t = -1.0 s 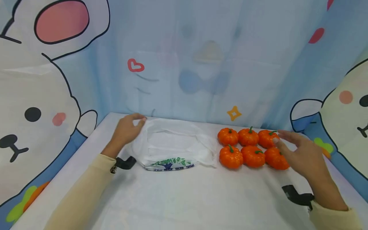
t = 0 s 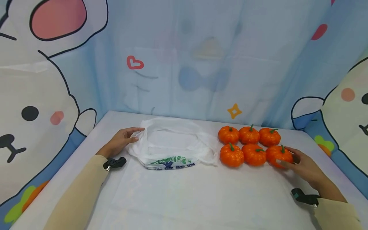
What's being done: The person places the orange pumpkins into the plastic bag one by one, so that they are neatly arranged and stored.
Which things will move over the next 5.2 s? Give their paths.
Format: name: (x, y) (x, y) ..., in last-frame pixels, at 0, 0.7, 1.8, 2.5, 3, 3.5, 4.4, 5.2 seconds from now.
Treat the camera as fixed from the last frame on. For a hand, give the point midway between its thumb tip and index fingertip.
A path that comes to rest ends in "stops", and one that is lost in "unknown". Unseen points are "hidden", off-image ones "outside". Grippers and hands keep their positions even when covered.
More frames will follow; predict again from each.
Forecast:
small orange pumpkin: (279, 157) (284, 146) (173, 136) (156, 132) stops
right hand: (289, 152) (295, 141) (185, 133) (169, 129) (172, 128) (201, 156) (273, 139) (264, 150)

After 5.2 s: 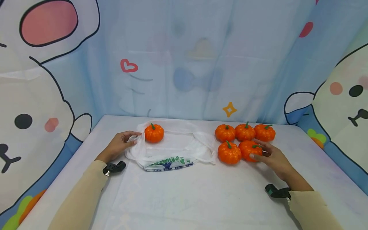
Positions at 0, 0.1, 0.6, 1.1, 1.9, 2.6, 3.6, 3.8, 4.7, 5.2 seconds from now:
small orange pumpkin: (250, 151) (250, 151) (255, 143) (198, 143) (175, 134) stops
small orange pumpkin: (229, 153) (229, 153) (229, 153) (229, 153) (229, 153) (229, 153) (229, 153) (230, 153) (209, 136) (195, 134)
right hand: (260, 146) (259, 146) (264, 138) (210, 137) (186, 129) (198, 145) (243, 145) (241, 147) (222, 132) (207, 131)

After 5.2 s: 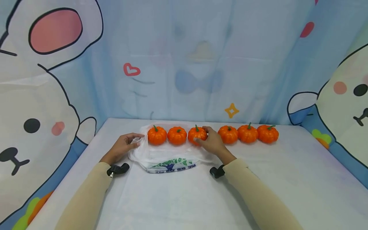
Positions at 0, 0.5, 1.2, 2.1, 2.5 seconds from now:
small orange pumpkin: (268, 134) (268, 134) (268, 134) (270, 130) (263, 120)
right hand: (210, 132) (219, 128) (286, 126) (282, 127) (277, 118)

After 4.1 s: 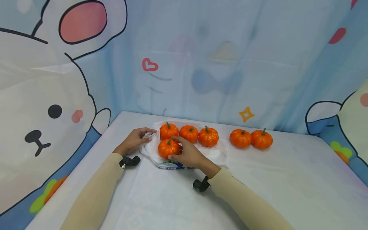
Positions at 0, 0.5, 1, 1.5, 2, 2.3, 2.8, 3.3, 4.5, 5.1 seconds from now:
small orange pumpkin: (261, 139) (261, 139) (261, 139) (261, 139) (264, 139) (268, 132) (230, 119) (193, 148) (189, 151) (189, 151)
right hand: (182, 145) (237, 119) (277, 130) (275, 136) (278, 137) (281, 129) (244, 118) (208, 144) (256, 126) (253, 133)

